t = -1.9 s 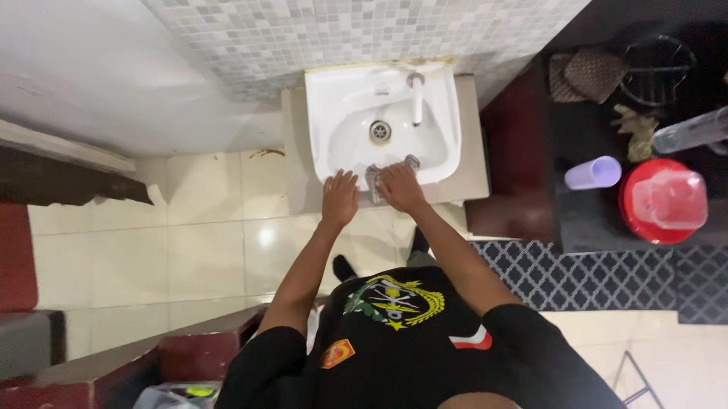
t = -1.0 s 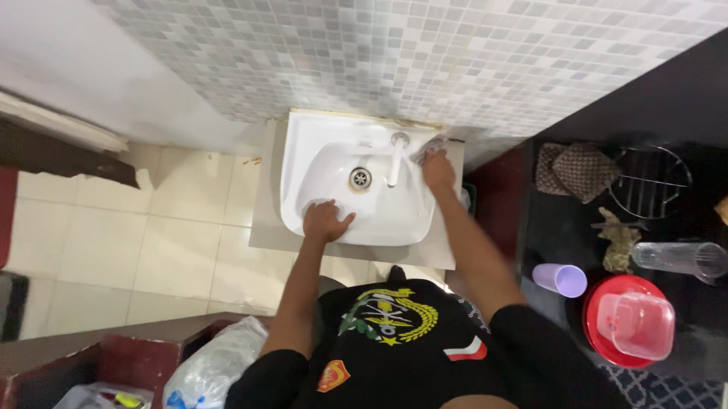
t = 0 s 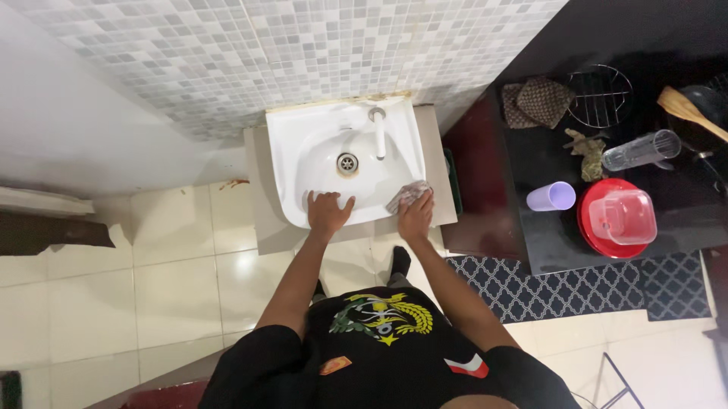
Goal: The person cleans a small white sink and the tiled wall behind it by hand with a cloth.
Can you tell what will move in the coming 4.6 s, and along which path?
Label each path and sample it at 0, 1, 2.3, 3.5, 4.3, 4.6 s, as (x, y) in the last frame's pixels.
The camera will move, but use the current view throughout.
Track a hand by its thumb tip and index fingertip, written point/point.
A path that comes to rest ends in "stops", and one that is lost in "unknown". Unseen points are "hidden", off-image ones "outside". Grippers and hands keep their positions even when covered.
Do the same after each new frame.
gray checkered cloth: (408, 197) (335, 221) (284, 140) (362, 212) (411, 151) (407, 129)
left hand: (352, 201)/(337, 196) (355, 227)/(339, 205) (279, 126)/(263, 116) (318, 203)/(306, 182) (306, 172)/(288, 145) (302, 165)/(288, 144)
right hand: (401, 199)/(430, 188) (362, 190)/(365, 176) (362, 194)/(377, 173) (348, 221)/(350, 207) (412, 153)/(424, 155) (406, 130)/(419, 136)

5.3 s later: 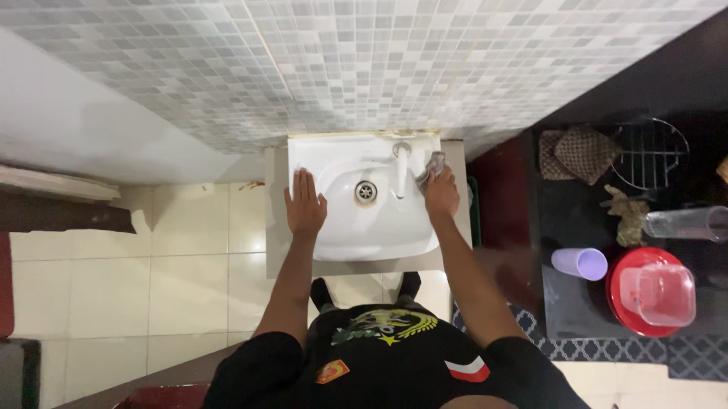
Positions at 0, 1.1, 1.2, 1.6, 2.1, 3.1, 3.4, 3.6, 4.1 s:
gray checkered cloth: (433, 169) (426, 160) (430, 169) (431, 219) (372, 246) (305, 173) (308, 158) (307, 153) (300, 199)
left hand: (319, 195)/(307, 173) (321, 196)/(308, 173) (320, 196)/(308, 172) (332, 220)/(311, 196) (323, 257)/(311, 234) (299, 168)/(289, 176) (300, 153)/(291, 162) (297, 146)/(290, 157) (310, 213)/(315, 196)
right hand: (431, 172)/(444, 170) (411, 178)/(441, 153) (412, 187)/(434, 162) (421, 232)/(438, 210) (350, 250)/(362, 241) (349, 236)/(365, 222) (349, 236)/(365, 222) (348, 233)/(367, 219) (363, 220)/(373, 219)

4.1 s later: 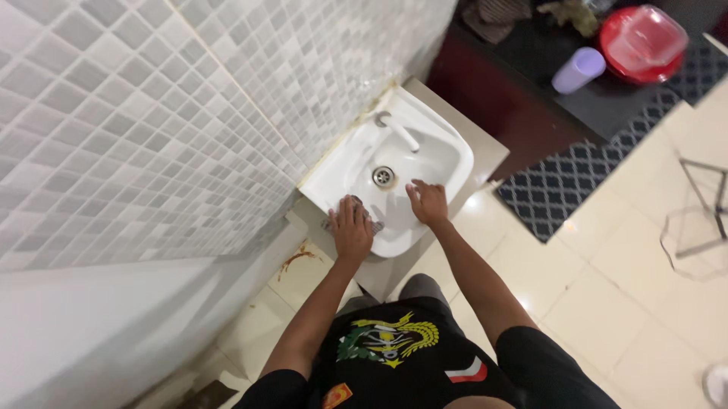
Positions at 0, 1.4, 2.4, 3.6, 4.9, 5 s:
gray checkered cloth: (351, 217) (353, 256) (345, 260) (406, 260) (475, 143) (474, 142)
left hand: (368, 220)/(359, 205) (344, 254)/(357, 237) (325, 280)/(340, 254) (389, 250)/(395, 237) (450, 197)/(443, 177) (450, 199)/(442, 179)
right hand: (408, 188)/(412, 183) (340, 282)/(356, 263) (333, 275)/(353, 261) (394, 263)/(409, 248) (473, 156)/(473, 136) (475, 151)/(474, 132)

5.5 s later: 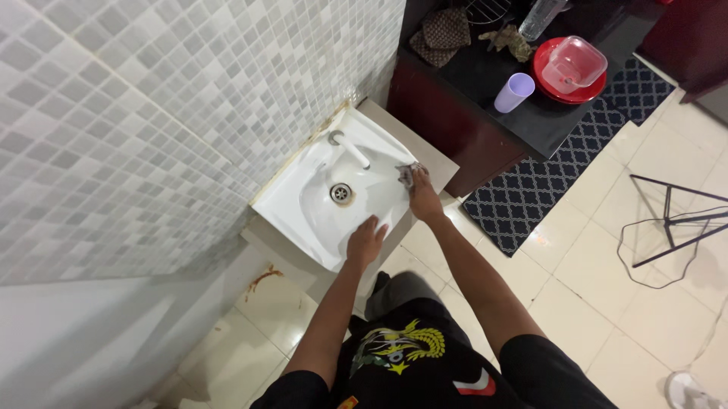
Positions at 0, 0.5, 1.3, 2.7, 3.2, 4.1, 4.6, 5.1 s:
gray checkered cloth: (409, 176) (398, 153) (371, 126) (348, 113) (375, 135) (350, 126) (375, 150) (401, 179)
left hand: (385, 226)/(376, 217) (385, 210)/(377, 217) (389, 197)/(381, 202) (370, 195)/(370, 208) (375, 200)/(363, 206) (367, 204)/(366, 215) (369, 207)/(366, 217) (381, 198)/(364, 202)
right hand: (412, 185)/(415, 170) (398, 164)/(408, 140) (372, 134)/(380, 125) (350, 118)/(353, 108) (386, 146)/(372, 128) (353, 148)/(341, 123) (384, 160)/(367, 141) (403, 175)/(394, 168)

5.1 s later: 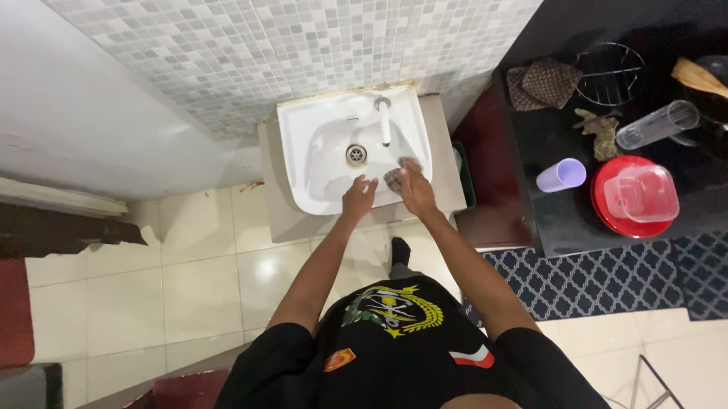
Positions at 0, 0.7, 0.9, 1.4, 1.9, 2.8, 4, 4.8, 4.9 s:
gray checkered cloth: (402, 175) (399, 165) (407, 170) (414, 166) (404, 125) (385, 198) (339, 186) (329, 194) (341, 194)
left hand: (377, 179)/(364, 174) (389, 165)/(382, 170) (394, 173)/(383, 163) (375, 181)/(361, 172) (354, 185)/(341, 185) (352, 196)/(345, 182) (334, 205)/(340, 189) (313, 167)/(318, 150) (314, 167)/(316, 153)
right hand: (404, 171)/(404, 163) (408, 170)/(416, 154) (416, 172)/(427, 157) (410, 162)/(434, 148) (407, 112)/(423, 112) (385, 186)/(414, 188) (326, 181)/(331, 185) (310, 200)/(331, 193) (321, 199)/(344, 193)

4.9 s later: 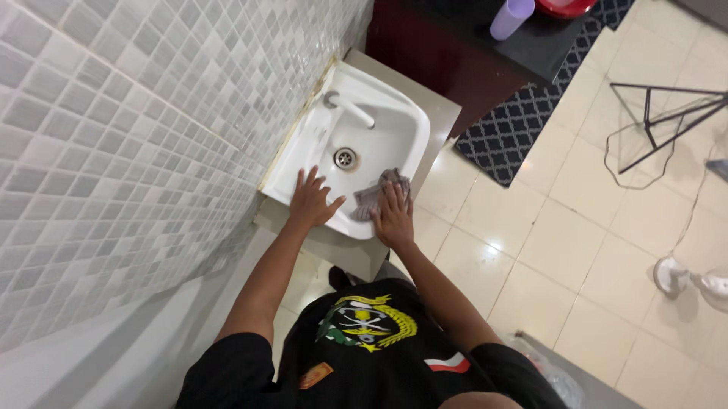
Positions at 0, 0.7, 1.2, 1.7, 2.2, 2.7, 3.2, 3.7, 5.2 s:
gray checkered cloth: (382, 194) (371, 187) (360, 223) (329, 250) (282, 225) (310, 234) (361, 259) (372, 246) (442, 104)
left hand: (345, 199)/(328, 188) (338, 196)/(332, 194) (337, 202)/(331, 193) (300, 237)/(298, 212) (285, 238)/(285, 215) (321, 256)/(311, 224) (340, 253)/(351, 242) (365, 229)/(360, 209) (394, 183)/(374, 167)
right hand: (374, 214)/(383, 191) (354, 198)/(368, 181) (355, 244)/(357, 228) (315, 250)/(328, 242) (304, 226)/(302, 217) (328, 251)/(328, 251) (337, 268)/(360, 256) (356, 260)/(373, 245) (432, 114)/(428, 111)

